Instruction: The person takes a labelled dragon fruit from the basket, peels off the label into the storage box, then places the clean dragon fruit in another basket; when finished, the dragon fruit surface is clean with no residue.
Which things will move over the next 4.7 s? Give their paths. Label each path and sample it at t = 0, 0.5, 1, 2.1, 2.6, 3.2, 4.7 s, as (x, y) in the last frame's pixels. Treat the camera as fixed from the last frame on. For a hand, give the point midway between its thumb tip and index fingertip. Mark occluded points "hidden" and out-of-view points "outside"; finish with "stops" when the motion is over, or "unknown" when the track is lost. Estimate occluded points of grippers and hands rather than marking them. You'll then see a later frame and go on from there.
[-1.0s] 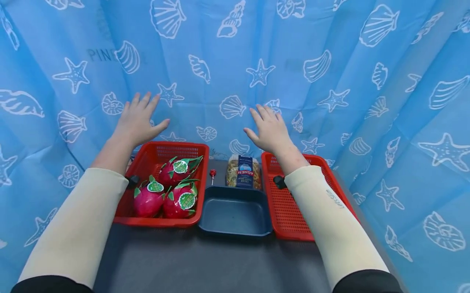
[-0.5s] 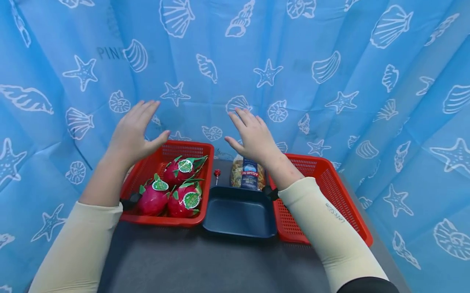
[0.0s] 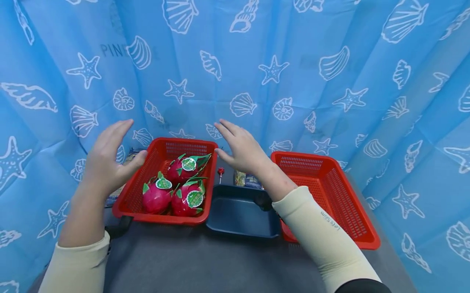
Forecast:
pink dragon fruit: (187, 201) (187, 201) (187, 201) (184, 200) (181, 201) (178, 198) (234, 222)
round green and white label: (195, 199) (195, 199) (195, 199) (188, 201) (174, 207) (168, 199) (241, 217)
left hand: (145, 137) (116, 171) (120, 191) (126, 202) stops
right hand: (220, 137) (212, 155) (205, 181) (202, 187) (192, 191) (191, 188) (267, 222)

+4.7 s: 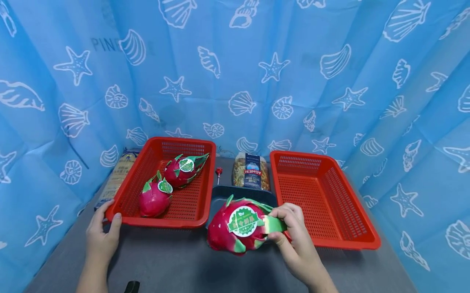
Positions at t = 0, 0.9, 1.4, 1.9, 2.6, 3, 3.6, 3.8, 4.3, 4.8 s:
pink dragon fruit: (236, 227) (231, 262) stops
round green and white label: (243, 221) (234, 253) (236, 248) (236, 248) (236, 249) (237, 249) (238, 251) (238, 251) (237, 253) (242, 226)
left hand: (121, 205) (121, 205) (114, 205) (150, 212) (219, 248) (233, 256) stops
right hand: (270, 226) (258, 259) (258, 256) (258, 255) (258, 256) (258, 256) (256, 247) (250, 244) (243, 246) (251, 220)

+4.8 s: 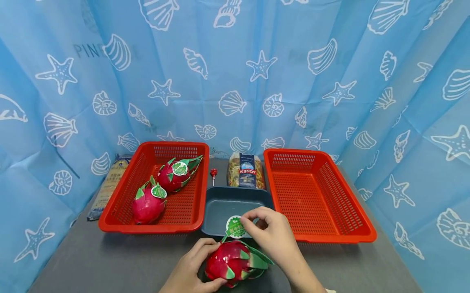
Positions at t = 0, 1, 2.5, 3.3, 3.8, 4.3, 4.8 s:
round green and white label: (236, 227) (212, 192) (211, 217) stops
right hand: (245, 220) (219, 186) (223, 212) (250, 193) (287, 187) (334, 185) (374, 203)

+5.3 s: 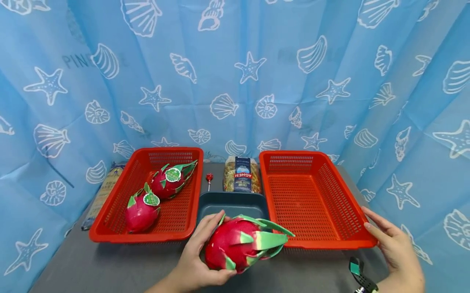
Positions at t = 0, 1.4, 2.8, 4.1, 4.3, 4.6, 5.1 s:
pink dragon fruit: (236, 244) (312, 218) (306, 225) stops
left hand: (235, 239) (319, 215) (301, 216) (151, 181) (121, 181) (98, 190) (108, 203)

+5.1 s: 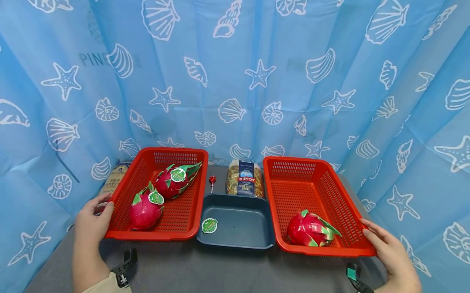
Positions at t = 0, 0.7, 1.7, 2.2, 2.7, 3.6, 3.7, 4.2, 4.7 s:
round green and white label: (178, 175) (178, 175) (178, 175) (178, 175) (178, 175) (178, 175) (177, 175) (175, 180) (169, 183)
right hand: (364, 219) (349, 201) (257, 179) (224, 162) (192, 161) (187, 170) (187, 170) (185, 172) (183, 175)

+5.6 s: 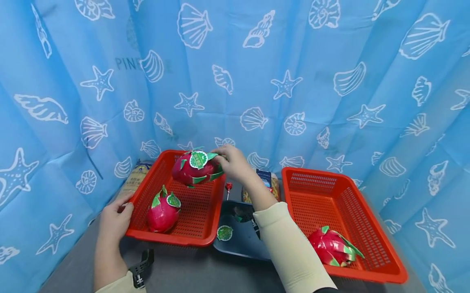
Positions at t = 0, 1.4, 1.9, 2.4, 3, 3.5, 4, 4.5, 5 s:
pink dragon fruit: (195, 168) (234, 284) (233, 282) (233, 281) (233, 281) (233, 280) stops
round green and white label: (198, 160) (257, 287) (250, 278) stops
left hand: (136, 198) (135, 199) (135, 199) (142, 186) (206, 202) (225, 243) (243, 278) stops
right hand: (217, 156) (270, 277) (263, 276) (263, 276) (263, 276) (263, 274) (263, 274) (266, 266) (257, 268)

